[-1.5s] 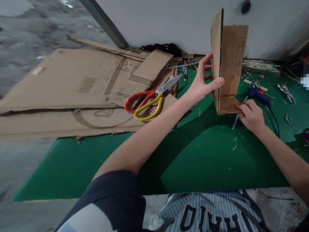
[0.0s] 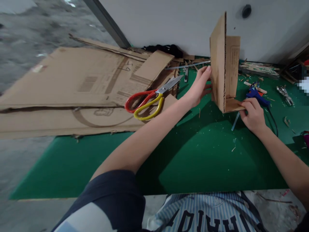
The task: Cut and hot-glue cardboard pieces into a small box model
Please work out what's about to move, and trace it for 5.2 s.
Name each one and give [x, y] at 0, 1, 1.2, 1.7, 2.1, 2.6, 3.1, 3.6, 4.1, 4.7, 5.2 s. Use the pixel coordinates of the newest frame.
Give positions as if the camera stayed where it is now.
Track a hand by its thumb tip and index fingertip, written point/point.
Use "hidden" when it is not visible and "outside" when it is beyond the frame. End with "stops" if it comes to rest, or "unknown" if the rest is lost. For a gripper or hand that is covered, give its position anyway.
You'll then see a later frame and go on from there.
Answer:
partly assembled cardboard box: [225, 70] [221, 69] [222, 68] [218, 68] [220, 65] [242, 76] [241, 71] [240, 78] [233, 85] [232, 86] [236, 90]
left hand: [212, 72]/[211, 70] [217, 100]/[218, 90] [212, 95]/[215, 80] [205, 74]/[211, 64] [227, 89]/[214, 51] [227, 82]/[224, 65] [220, 83]/[217, 77] [223, 94]/[231, 76] [224, 97]/[230, 76] [225, 96]/[229, 79] [226, 101]/[225, 73]
right hand: [241, 108]/[237, 106] [240, 108]/[235, 105] [241, 108]/[236, 104] [241, 108]/[235, 102] [232, 112]/[229, 100] [233, 106]/[233, 106] [249, 99]/[243, 96] [257, 92]/[241, 91] [250, 94]/[235, 95] [248, 96]/[236, 99] [245, 97]/[238, 101]

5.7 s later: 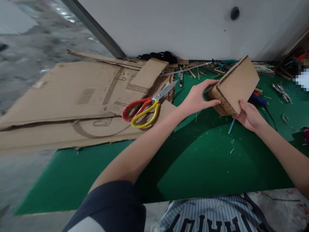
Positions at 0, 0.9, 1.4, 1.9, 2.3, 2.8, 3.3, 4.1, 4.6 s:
partly assembled cardboard box: [233, 88] [224, 92] stops
red and yellow scissors: [150, 104] [152, 105] [152, 101] [158, 89] [175, 55] [228, 121] stops
slim gray pen: hidden hidden [170, 98] [170, 98] [170, 98] [170, 98] [178, 99] [179, 71] [179, 75]
rectangular cardboard strip: [149, 75] [149, 75] [143, 66] [144, 77] stops
left hand: [221, 103]/[220, 82] [183, 94]/[173, 85] [169, 86]/[165, 88] unknown
right hand: [240, 99]/[234, 103] [239, 93]/[233, 101] [242, 89]/[237, 103] [241, 94]/[240, 111] [241, 104]/[235, 106] [212, 150]/[215, 136] [217, 144]/[214, 137] [216, 140]/[214, 138] [215, 139]/[213, 138]

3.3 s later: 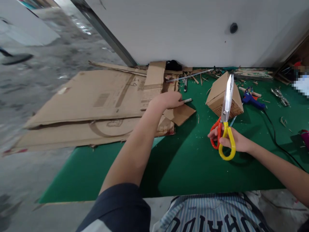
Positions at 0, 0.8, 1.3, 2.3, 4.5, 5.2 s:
partly assembled cardboard box: [223, 97] [223, 97] [223, 97] [223, 96] [180, 53] [193, 58]
red and yellow scissors: [225, 122] [225, 121] [226, 122] [240, 119] [233, 108] [235, 105]
slim gray pen: [182, 102] [184, 77] [183, 80] [182, 89] stops
left hand: [185, 105]/[179, 107] [184, 84]/[182, 86] unknown
right hand: [217, 143]/[214, 138] [216, 139]/[215, 138] [216, 138]/[213, 138] [226, 130]/[225, 131] [227, 114]/[237, 107] [228, 110]/[239, 106]

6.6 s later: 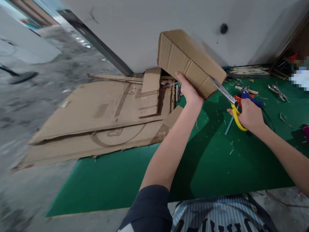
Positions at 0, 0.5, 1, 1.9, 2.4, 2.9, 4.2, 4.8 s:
partly assembled cardboard box: [190, 64] [191, 63] [194, 65] [188, 62] [185, 60] [181, 57] [187, 55] [189, 56]
left hand: [176, 71]/[187, 72] [176, 69]/[187, 69] [180, 71]/[188, 72] [173, 78]/[186, 69] unknown

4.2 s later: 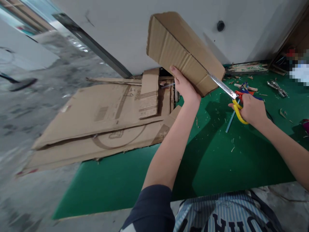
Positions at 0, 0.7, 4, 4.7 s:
partly assembled cardboard box: [183, 53] [186, 54] [193, 119] [197, 125]
red and yellow scissors: [235, 99] [235, 98] [253, 96] [249, 95]
left hand: [170, 67]/[178, 64] [176, 67]/[183, 66] [151, 63]/[175, 72] [182, 107]/[180, 106]
right hand: [230, 102]/[241, 102] [227, 108]/[239, 104] [238, 97]/[238, 100] [235, 98]/[236, 103]

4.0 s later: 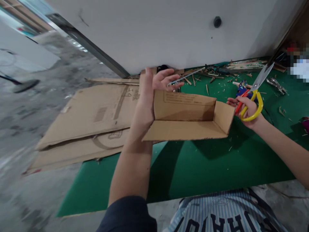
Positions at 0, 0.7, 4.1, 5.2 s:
partly assembled cardboard box: [191, 118] [196, 124] [195, 95] [187, 96]
red and yellow scissors: [252, 94] [247, 93] [236, 112] [226, 112]
left hand: [145, 62]/[171, 71] [180, 106]/[178, 105] [191, 94]/[191, 93] [185, 96]/[183, 95]
right hand: [236, 96]/[236, 99] [233, 97]/[234, 101] [235, 121]/[247, 120] [224, 119]/[238, 119]

